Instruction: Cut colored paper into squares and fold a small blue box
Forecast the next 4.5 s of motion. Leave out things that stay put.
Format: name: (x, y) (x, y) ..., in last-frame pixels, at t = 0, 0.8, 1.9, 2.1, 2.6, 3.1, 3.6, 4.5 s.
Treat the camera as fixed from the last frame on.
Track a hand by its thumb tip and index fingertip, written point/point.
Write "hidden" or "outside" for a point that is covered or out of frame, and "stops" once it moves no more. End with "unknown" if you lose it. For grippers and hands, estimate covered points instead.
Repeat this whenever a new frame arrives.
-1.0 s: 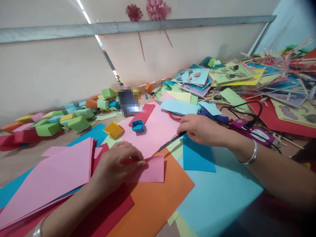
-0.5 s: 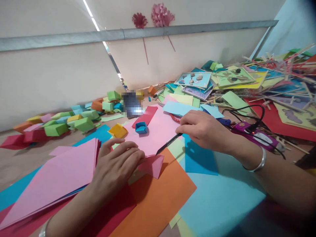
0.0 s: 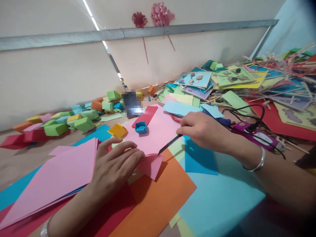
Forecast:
small folded pink paper: (149, 165) (149, 164) (148, 164) (148, 165) (155, 169) (154, 170) (154, 172) (152, 175)
thin metal craft knife: (170, 143) (170, 142) (169, 145) (169, 149) (172, 155) (172, 159) (169, 161) (171, 167)
left hand: (143, 157)/(143, 158) (141, 153)/(142, 158) (139, 151)/(142, 156) (141, 151)/(144, 156) (151, 166)/(158, 165) (154, 175)/(161, 168) (157, 178)/(162, 168) (156, 182)/(163, 169)
right hand: (183, 128)/(179, 133) (185, 127)/(180, 134) (181, 133)/(179, 138) (182, 138)/(179, 143) (181, 145)/(182, 150) (181, 151)/(186, 157) (182, 158)/(180, 162) (179, 170)/(179, 171)

